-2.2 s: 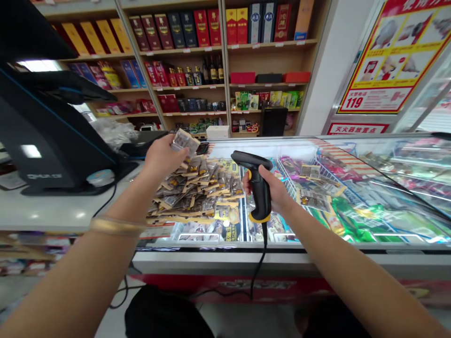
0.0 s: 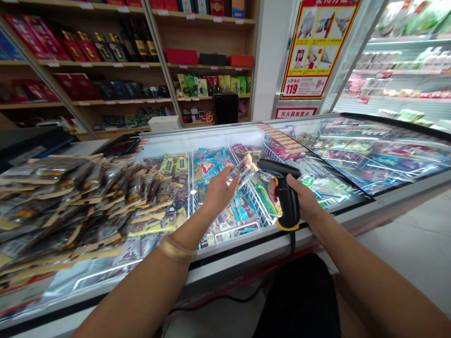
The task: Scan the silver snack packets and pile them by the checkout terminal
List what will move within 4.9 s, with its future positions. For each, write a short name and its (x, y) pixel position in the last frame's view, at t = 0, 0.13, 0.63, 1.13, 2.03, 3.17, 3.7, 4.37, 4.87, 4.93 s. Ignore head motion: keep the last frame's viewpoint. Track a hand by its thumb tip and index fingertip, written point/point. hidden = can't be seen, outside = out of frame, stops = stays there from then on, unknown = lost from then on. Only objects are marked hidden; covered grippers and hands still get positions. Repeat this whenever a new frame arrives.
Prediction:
black and yellow barcode scanner: (286, 192) (285, 192) (218, 184) (185, 197) (278, 176) (278, 186) (258, 196) (214, 190) (180, 204) (180, 204)
silver snack packet: (242, 170) (240, 170) (58, 139) hidden hidden hidden hidden hidden hidden hidden
silver snack packet: (251, 160) (251, 160) (251, 160) (251, 160) hidden (222, 167) (216, 173) (74, 129) (6, 174) (9, 173)
left hand: (238, 177)/(236, 170) (238, 177)/(237, 169) (74, 148)/(65, 130) unknown
right hand: (287, 174)/(275, 189) (289, 174)/(275, 188) (220, 161)/(207, 180) (181, 175)/(175, 193) (283, 158)/(268, 172) (281, 165)/(269, 180) (258, 175)/(248, 192) (217, 169)/(204, 185) (175, 181)/(170, 198) (175, 182)/(171, 199)

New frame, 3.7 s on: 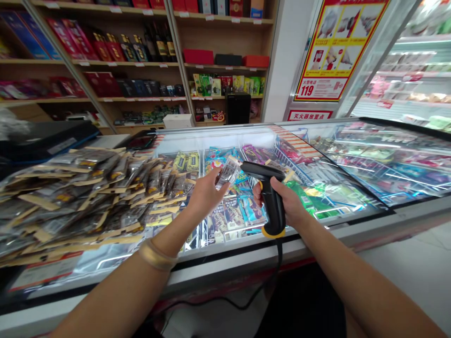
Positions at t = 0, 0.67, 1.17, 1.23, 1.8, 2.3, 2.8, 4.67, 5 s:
black and yellow barcode scanner: (271, 198) (230, 189) (197, 199) (197, 199) (265, 183) (323, 185) (319, 188) (257, 189) (196, 187)
silver snack packet: (228, 172) (70, 121) (13, 164) (17, 163) hidden hidden hidden hidden hidden
silver snack packet: (278, 175) (278, 175) (278, 175) (278, 175) (278, 175) (278, 175) (267, 171) (174, 140) (58, 139)
left hand: (228, 183)/(224, 171) (119, 142)/(98, 110) (40, 161)/(49, 159) (43, 163)/(54, 161) (114, 132)/(122, 123) (273, 174)/(281, 157) (262, 183)/(260, 170) (168, 137)/(170, 130) (44, 133)/(62, 140)
right hand: (272, 177)/(261, 193) (234, 168)/(220, 183) (194, 178)/(188, 193) (194, 178)/(188, 194) (270, 163)/(254, 177) (332, 166)/(314, 180) (325, 169)/(310, 182) (259, 169)/(246, 184) (189, 161)/(185, 181)

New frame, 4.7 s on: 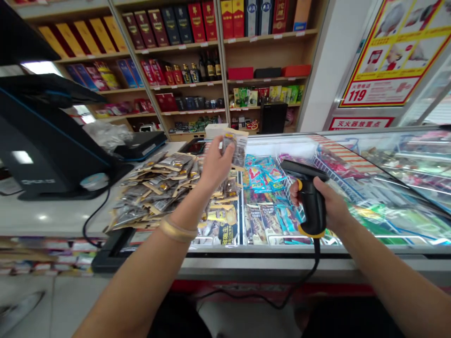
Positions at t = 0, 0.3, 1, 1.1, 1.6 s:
black and yellow barcode scanner: (310, 196) (256, 187) (277, 187) (289, 186) (279, 184)
silver snack packet: (235, 148) (164, 145) hidden hidden hidden
left hand: (231, 146)/(231, 140) (159, 141)/(164, 146) (159, 143)/(158, 136) (167, 144)/(164, 134) (256, 208)/(264, 202)
right hand: (313, 178)/(297, 191) (254, 166)/(245, 182) (269, 169)/(267, 182) (277, 172)/(278, 184) (267, 193)/(278, 195)

